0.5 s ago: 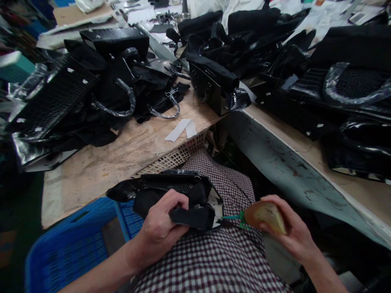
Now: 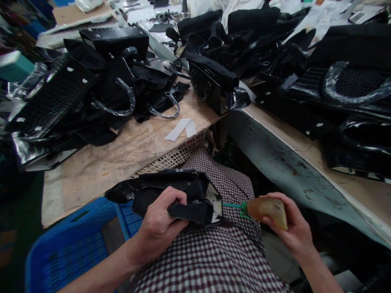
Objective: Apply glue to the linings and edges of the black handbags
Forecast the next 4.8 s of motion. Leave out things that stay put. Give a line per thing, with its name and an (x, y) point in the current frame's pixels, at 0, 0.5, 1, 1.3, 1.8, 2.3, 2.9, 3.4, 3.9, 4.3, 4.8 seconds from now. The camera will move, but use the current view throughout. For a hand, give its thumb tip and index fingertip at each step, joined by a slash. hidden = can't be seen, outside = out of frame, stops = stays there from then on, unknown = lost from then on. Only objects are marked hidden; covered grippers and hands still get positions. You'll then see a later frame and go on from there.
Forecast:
black handbag: (170, 196) (169, 201) (166, 203) (167, 204) (166, 212) (166, 211) (164, 215) (164, 215) (165, 217) (165, 213) (167, 213)
amber glue bottle with green nozzle: (264, 211) (262, 215) (257, 210) (264, 210) (265, 210) (273, 209) (260, 207) (260, 209) (260, 210) (260, 218) (262, 218)
left hand: (184, 209)/(183, 213) (183, 216)/(182, 220) (182, 221)/(181, 224) (182, 221)/(181, 223) (179, 237)/(180, 234) (179, 234)/(180, 234) (181, 238)/(180, 238) (179, 238)/(180, 237) (181, 240)/(180, 239) (182, 236)/(181, 236) (183, 236)/(182, 235)
right hand: (263, 216)/(269, 198) (262, 217)/(266, 201) (257, 214)/(265, 197) (261, 211)/(268, 195) (264, 210)/(271, 196) (270, 206)/(276, 194) (258, 205)/(264, 195) (259, 208)/(265, 197) (258, 206)/(263, 198) (257, 212)/(257, 205) (260, 212)/(262, 206)

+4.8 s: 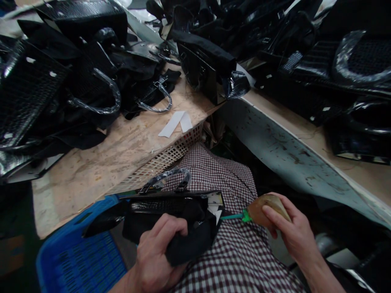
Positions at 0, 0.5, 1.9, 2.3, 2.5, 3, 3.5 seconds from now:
black handbag: (167, 218) (167, 216) (167, 217) (172, 195) (191, 196) (217, 184) (210, 186)
amber glue bottle with green nozzle: (266, 212) (263, 212) (269, 217) (292, 212) (321, 221) (357, 232) (322, 235)
left hand: (186, 241)/(185, 239) (186, 238)/(185, 235) (184, 237)/(185, 237) (182, 202)/(186, 196) (172, 174)/(176, 160) (190, 117)/(181, 136) (189, 146)/(187, 151)
right hand: (264, 206)/(265, 198) (263, 210)/(268, 199) (267, 212)/(268, 201) (300, 208)/(276, 199) (327, 218)/(297, 200) (387, 241)/(329, 202) (359, 244)/(307, 217)

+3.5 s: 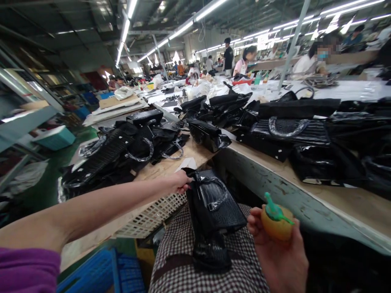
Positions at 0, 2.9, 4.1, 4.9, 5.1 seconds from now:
black handbag: (213, 213) (196, 197) (196, 190) (203, 214) (199, 212)
amber glue bottle with green nozzle: (277, 221) (258, 202) (294, 193) (288, 214) (275, 210)
left hand: (196, 178)/(195, 183) (230, 203)/(233, 197) (203, 175)/(209, 179) (215, 189)/(219, 188) (209, 183)/(212, 184)
right hand: (294, 220)/(267, 212) (268, 199)/(248, 195) (301, 190)/(292, 186) (290, 211)/(288, 202) (274, 210)/(277, 197)

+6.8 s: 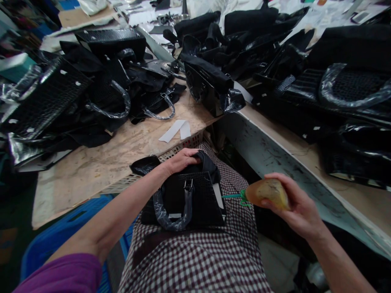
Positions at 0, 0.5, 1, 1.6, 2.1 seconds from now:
black handbag: (181, 196) (181, 196) (181, 198) (183, 198) (177, 203)
amber glue bottle with green nozzle: (264, 195) (266, 205) (267, 212) (272, 223) (269, 221)
left hand: (201, 164)/(203, 164) (202, 163)/(202, 165) (202, 165)/(205, 168) (193, 173)/(203, 177) (186, 187)/(202, 187)
right hand: (262, 200)/(266, 179) (265, 210)/(266, 190) (266, 210)/(267, 195) (272, 218)/(272, 207) (269, 217)/(272, 206)

